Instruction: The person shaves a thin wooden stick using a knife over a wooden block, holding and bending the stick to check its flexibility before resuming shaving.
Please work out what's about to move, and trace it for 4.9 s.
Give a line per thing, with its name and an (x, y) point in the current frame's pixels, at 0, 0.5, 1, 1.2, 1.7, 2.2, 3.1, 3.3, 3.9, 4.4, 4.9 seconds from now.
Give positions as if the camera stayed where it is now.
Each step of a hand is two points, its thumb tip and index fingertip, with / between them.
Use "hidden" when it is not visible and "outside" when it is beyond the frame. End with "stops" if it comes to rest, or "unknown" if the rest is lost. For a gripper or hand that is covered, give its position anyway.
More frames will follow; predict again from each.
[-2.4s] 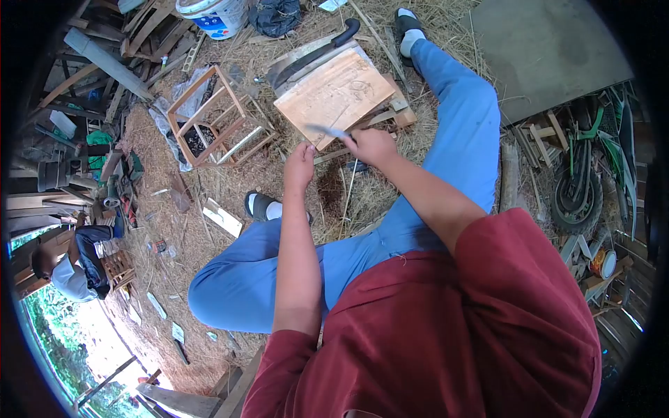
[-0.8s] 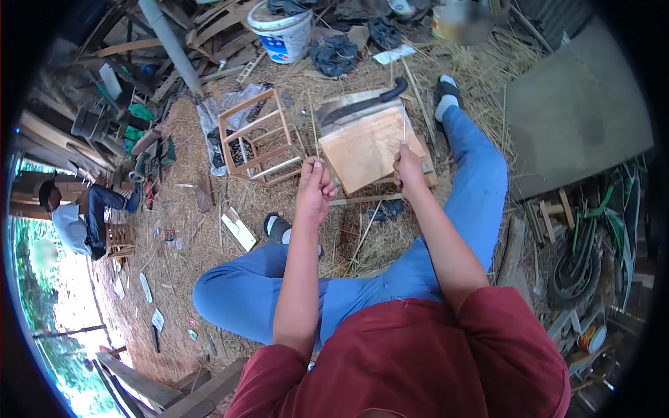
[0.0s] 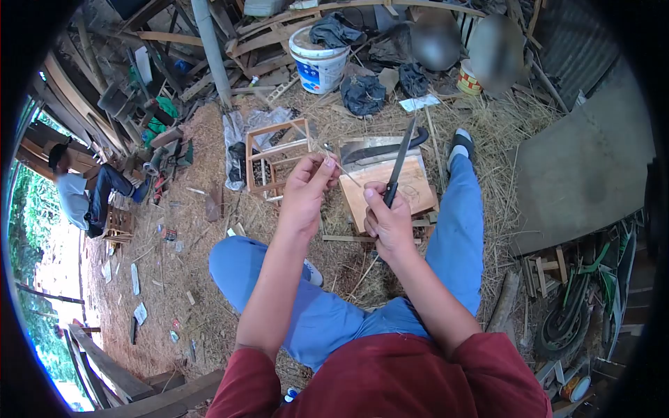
small black-handled knife: (398, 167) (386, 171) (382, 173) (385, 173) (384, 177) (390, 180) (358, 206) (355, 213) stops
thin wooden stick: (341, 168) (328, 153) (325, 167) (330, 172) (335, 171) (341, 178) (350, 199) (349, 203) (353, 204) (354, 207) (357, 210)
left hand: (330, 161)/(333, 157) (337, 168)/(339, 165) (307, 155)/(307, 150) (315, 157)/(314, 156) (327, 163)/(325, 162) (331, 169)/(330, 168) (348, 200)/(345, 197) (348, 206)/(346, 203) (345, 206)/(347, 203) (345, 211)/(347, 208) (348, 215)/(350, 211)
right hand: (368, 189)/(370, 193) (358, 195)/(361, 199) (365, 200)/(368, 204) (365, 202)/(369, 204) (364, 205)/(367, 205) (379, 199)/(379, 200) (362, 216)/(363, 223) (360, 219)/(364, 229) stops

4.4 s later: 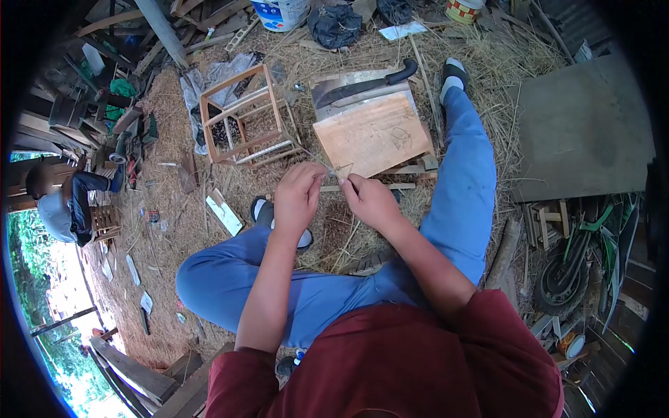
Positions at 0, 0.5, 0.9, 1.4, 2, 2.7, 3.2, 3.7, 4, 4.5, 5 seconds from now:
small black-handled knife: (336, 175) (340, 175) (358, 172) (386, 125) (382, 138) (344, 179) (344, 177) (347, 175) (355, 174) (386, 158) (358, 174)
thin wooden stick: (330, 171) (334, 174) (335, 173) (336, 170) (361, 168) (360, 167) (361, 167) (362, 165) (362, 166) (358, 169) (362, 165)
left hand: (320, 178)/(322, 173) (324, 182)/(326, 177) (326, 180)/(327, 177) (320, 177)/(320, 177) (345, 185)/(346, 196) (340, 186)/(341, 194) stops
right hand: (343, 182)/(352, 191) (344, 183)/(353, 189) (359, 178)/(366, 186) (371, 145)/(367, 152) (384, 150)/(377, 163) (354, 190)/(364, 190) (354, 189)/(365, 191) (358, 187)/(369, 191) (365, 185)/(378, 190) (393, 174)/(400, 182) (366, 184)/(377, 191)

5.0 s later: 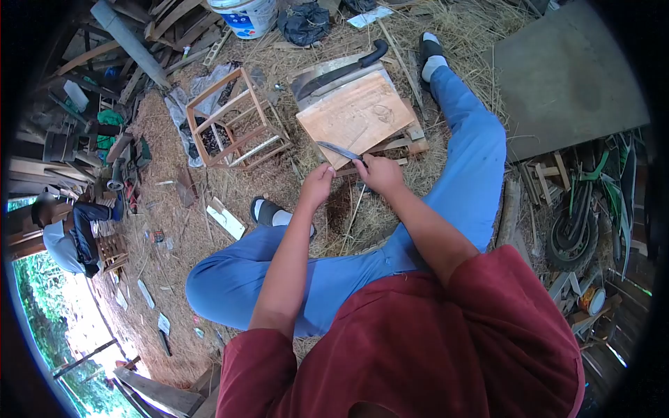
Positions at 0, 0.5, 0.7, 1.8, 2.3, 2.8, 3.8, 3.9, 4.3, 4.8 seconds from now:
small black-handled knife: (346, 154) (352, 147) (355, 142) (353, 152) (345, 158) (364, 137) (350, 147) (344, 151) (348, 149) (376, 128)
right hand: (355, 162)/(368, 167) (360, 158)/(372, 164) (364, 152)/(375, 158) (370, 154)/(381, 162) (358, 166)/(371, 169) (366, 154)/(378, 161) (360, 157)/(372, 162) (355, 161)/(366, 165) (357, 158)/(368, 163) (363, 136)/(367, 142)

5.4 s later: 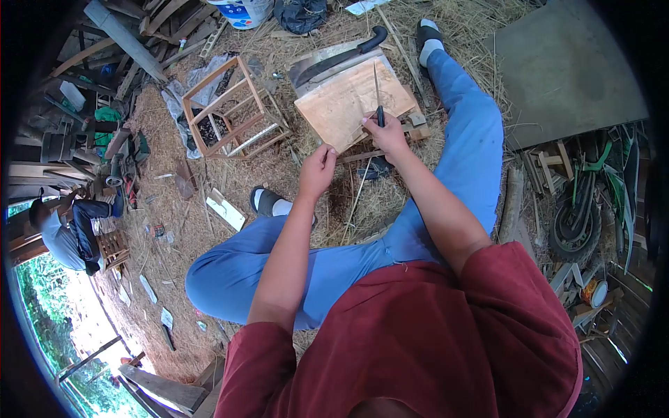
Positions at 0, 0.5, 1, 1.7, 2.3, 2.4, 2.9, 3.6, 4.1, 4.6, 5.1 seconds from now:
small black-handled knife: (378, 99) (378, 98) (346, 128) (333, 143) (339, 144) (344, 137) (339, 147) (354, 131) (368, 115) (344, 136) (343, 146)
thin wooden stick: (353, 135) (351, 134) (340, 128) stops
right hand: (361, 121)/(365, 119) (364, 120)/(364, 117) (356, 136)/(367, 144) (344, 151)/(359, 156) (350, 152)/(366, 157) (353, 146)/(368, 152) (350, 157)/(366, 161) (364, 139)/(378, 148) (377, 128)/(387, 140) (357, 145)/(372, 152) (354, 150)/(368, 155)

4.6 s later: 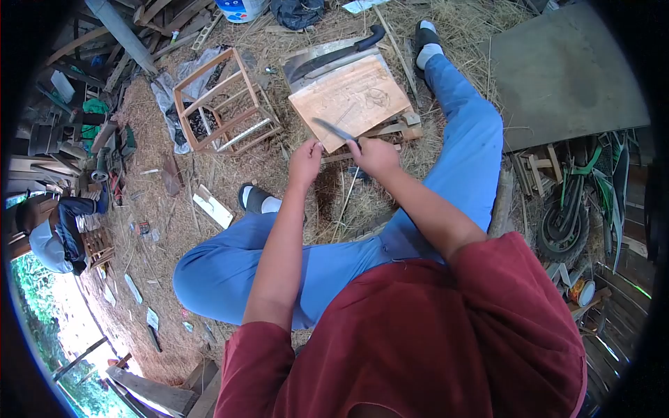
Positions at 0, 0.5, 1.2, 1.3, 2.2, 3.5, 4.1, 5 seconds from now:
small black-handled knife: (339, 133) (337, 143) (356, 120) (357, 120) (339, 135) (346, 128) (364, 118) (339, 135)
right hand: (352, 142)/(367, 150) (349, 148)/(362, 153) (366, 131)/(377, 143) (365, 131)/(376, 142) (349, 142)/(363, 150) (355, 140)/(369, 149) (362, 136)/(376, 146) (347, 144)/(362, 152)

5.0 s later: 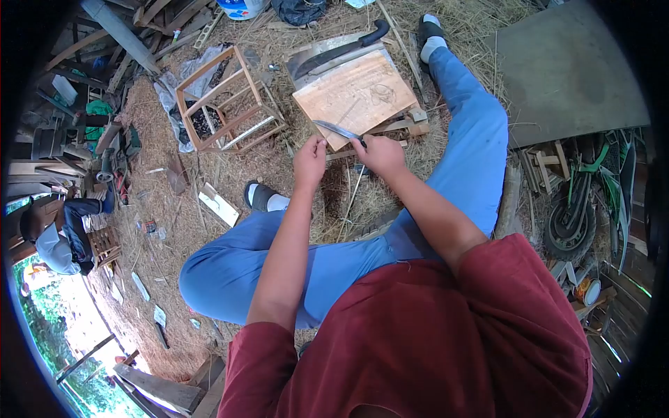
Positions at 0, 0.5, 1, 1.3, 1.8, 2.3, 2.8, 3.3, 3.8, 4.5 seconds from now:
small black-handled knife: (344, 133) (342, 130) (346, 126) (342, 137) (350, 131) (371, 109) (346, 130) (341, 139) (351, 131) (343, 140)
right hand: (352, 142)/(367, 149) (351, 139)/(367, 148) (352, 138)/(368, 148) (352, 145)/(370, 151) (359, 137)/(376, 146) (376, 122)/(388, 136) (356, 137)/(371, 147) (353, 145)/(370, 151) (363, 140)/(380, 147) (354, 145)/(372, 152)

